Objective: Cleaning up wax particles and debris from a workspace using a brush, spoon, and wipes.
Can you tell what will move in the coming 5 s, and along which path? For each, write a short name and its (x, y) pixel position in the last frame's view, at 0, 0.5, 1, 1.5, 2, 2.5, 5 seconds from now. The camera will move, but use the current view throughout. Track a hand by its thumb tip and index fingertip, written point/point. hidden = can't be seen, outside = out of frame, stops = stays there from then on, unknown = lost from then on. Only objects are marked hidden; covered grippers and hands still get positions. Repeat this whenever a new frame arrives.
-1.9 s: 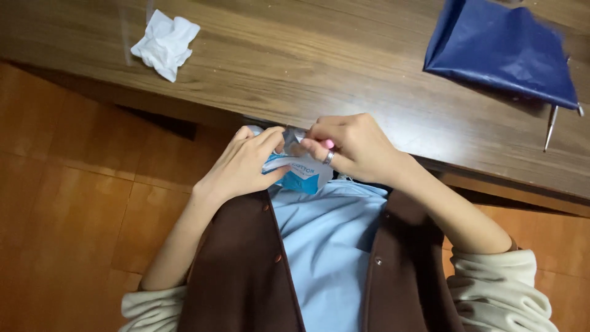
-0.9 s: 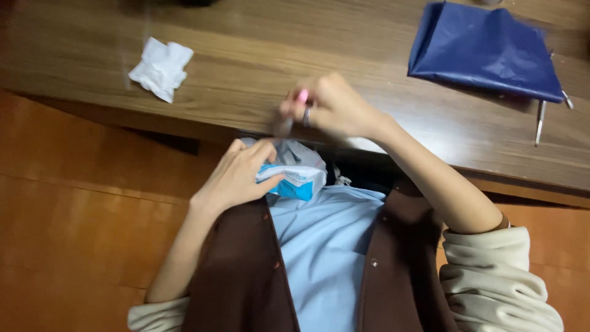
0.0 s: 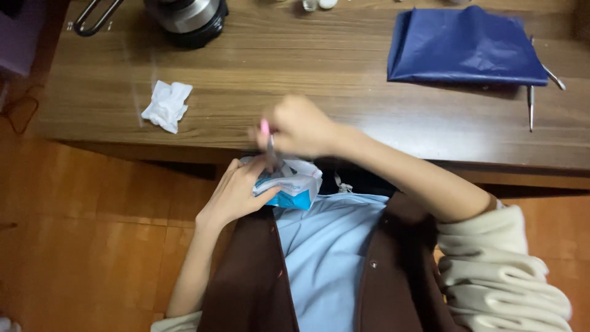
white and blue wet wipes packet: (290, 183) (279, 206) (255, 65) (208, 79) (204, 71) stops
pink-handled makeup brush: (268, 146) (332, 103) (417, 67) (357, 34) outside stops
left hand: (280, 189)/(270, 175) (275, 220)/(277, 201) (264, 72)/(259, 58) (218, 84)/(196, 63) (391, 46)/outside outside (139, 48)/(124, 42)
right hand: (255, 134)/(273, 135) (330, 89)/(335, 105) (434, 58)/(427, 62) (366, 42)/(365, 43) outside outside outside

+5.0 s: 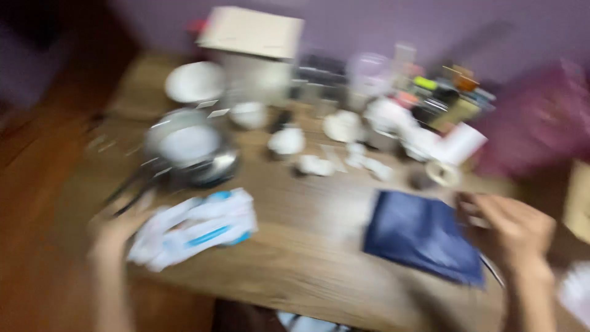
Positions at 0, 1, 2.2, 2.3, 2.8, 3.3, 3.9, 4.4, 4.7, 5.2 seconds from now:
slim metal spatula spoon: (491, 269) (491, 269) (491, 269) (490, 263) (535, 283) (441, 179) hidden hidden hidden hidden
right hand: (465, 212)/(462, 202) (486, 292)/(499, 291) (502, 227)/(506, 228) (492, 268)/(492, 260) (531, 324)/(551, 324) (499, 183)/(475, 162) (419, 85)/(430, 76) (292, 283)/(266, 235) (348, 204)/(335, 166) (376, 222)/(338, 187)

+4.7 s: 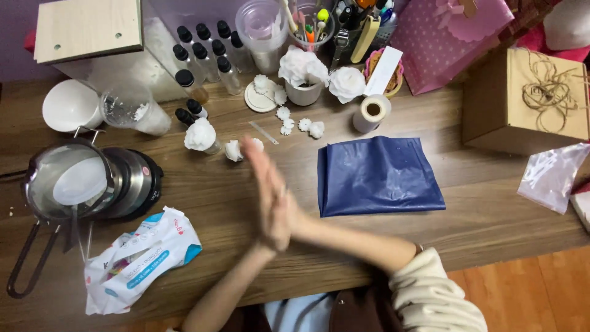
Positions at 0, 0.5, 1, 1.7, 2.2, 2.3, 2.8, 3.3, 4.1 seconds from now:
left hand: (251, 180)/(257, 154) (266, 185)/(277, 150) (273, 250)/(268, 212) (251, 274)/(262, 255) unknown
right hand: (271, 179)/(250, 141) (312, 184)/(261, 162) (293, 281)/(271, 241) (374, 262)/(350, 245) (359, 256)/(341, 239) (361, 282)/(330, 247) (363, 295)/(331, 244) (365, 291)/(333, 235) (273, 181)/(243, 138)

